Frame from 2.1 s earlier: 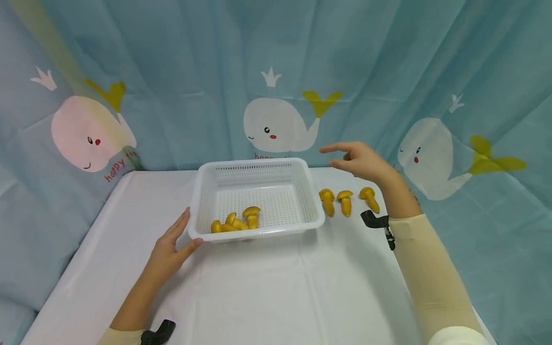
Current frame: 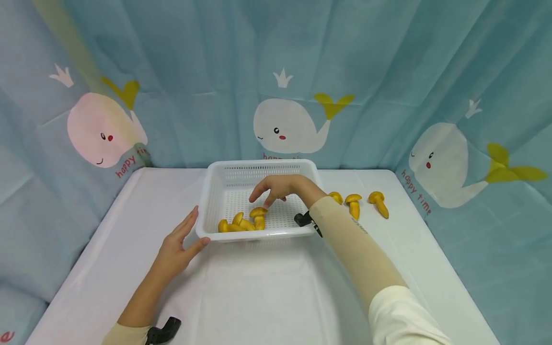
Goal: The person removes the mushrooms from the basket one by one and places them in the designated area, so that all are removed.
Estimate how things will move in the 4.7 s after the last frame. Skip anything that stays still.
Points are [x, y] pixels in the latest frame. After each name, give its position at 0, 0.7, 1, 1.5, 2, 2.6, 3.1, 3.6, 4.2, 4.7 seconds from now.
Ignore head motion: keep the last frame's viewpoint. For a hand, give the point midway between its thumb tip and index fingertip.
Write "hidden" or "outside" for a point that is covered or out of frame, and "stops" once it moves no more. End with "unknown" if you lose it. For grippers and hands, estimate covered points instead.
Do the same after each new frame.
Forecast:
yellow mushroom: [259, 218] [259, 217] [258, 218] [256, 211] [259, 194] [283, 192] [312, 201] [344, 221] [348, 232] [346, 236]
right hand: [251, 206] [251, 213] [250, 215] [249, 205] [251, 187] [278, 183] [309, 193] [342, 213] [344, 225] [342, 229]

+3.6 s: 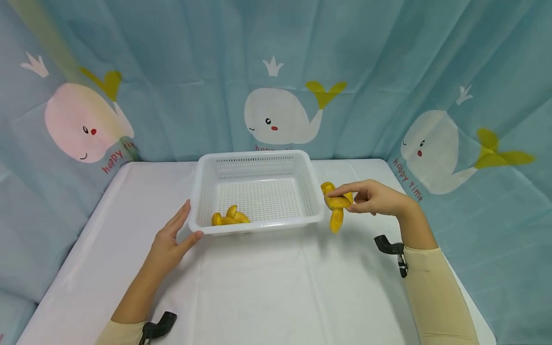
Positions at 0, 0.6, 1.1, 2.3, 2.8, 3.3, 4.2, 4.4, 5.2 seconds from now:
yellow mushroom: [337, 212] [341, 223] [340, 227] [344, 226] [343, 232] stops
right hand: [335, 204] [337, 216] [335, 220] [335, 218] [335, 204] [337, 177] [286, 161] [273, 162] [225, 182]

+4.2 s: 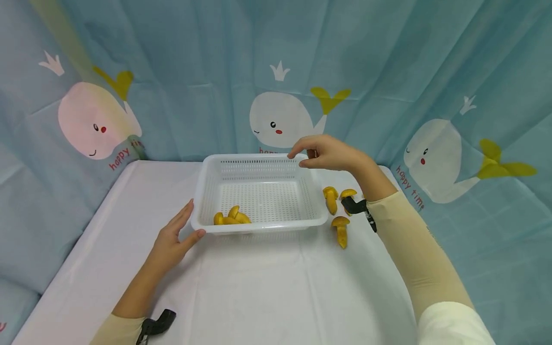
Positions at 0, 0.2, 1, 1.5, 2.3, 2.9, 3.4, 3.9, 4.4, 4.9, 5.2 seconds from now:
yellow mushroom: [239, 216] [239, 216] [239, 216] [239, 216] [239, 216] [239, 217] [243, 209] [253, 191] [264, 185] [285, 184] [304, 186]
right hand: [289, 163] [276, 163] [228, 182] [224, 197] [225, 213] [227, 216] [231, 205] [243, 184] [256, 175] [281, 174] [301, 176]

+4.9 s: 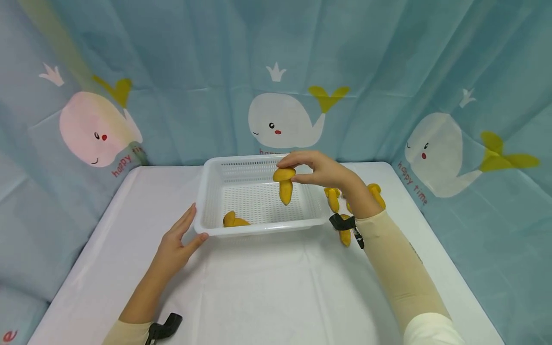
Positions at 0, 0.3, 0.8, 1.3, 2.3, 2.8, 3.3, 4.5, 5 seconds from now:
yellow mushroom: [285, 184] [304, 186] [332, 191] [351, 199] [364, 211] [365, 219] stops
right hand: [280, 175] [300, 176] [330, 181] [351, 189] [361, 203] [362, 211] [361, 216] [364, 202] [337, 189]

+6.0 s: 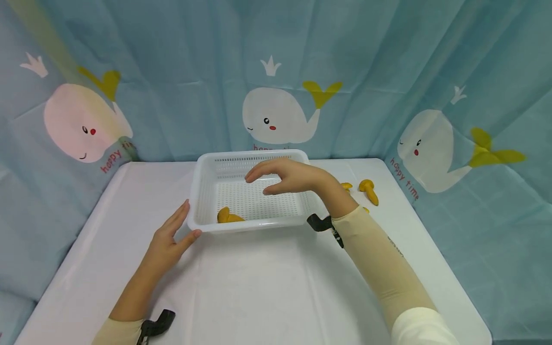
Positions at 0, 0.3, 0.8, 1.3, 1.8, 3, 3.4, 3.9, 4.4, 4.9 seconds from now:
yellow mushroom: [228, 217] [228, 217] [228, 217] [228, 217] [227, 216] [236, 196] [260, 190] [287, 191] [317, 192] [345, 196]
right hand: [248, 189] [232, 196] [214, 206] [210, 211] [215, 217] [224, 189] [249, 182] [279, 182] [310, 182] [340, 188]

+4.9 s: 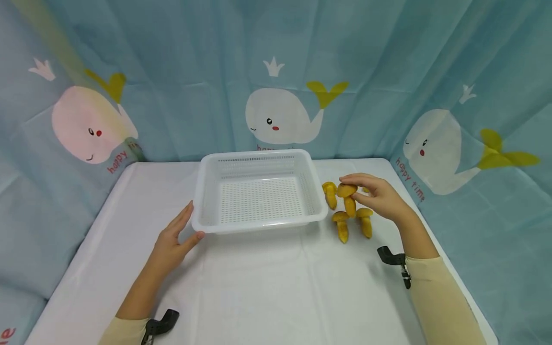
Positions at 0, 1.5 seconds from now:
yellow mushroom: [348, 198] [390, 220]
right hand: [343, 189] [385, 210]

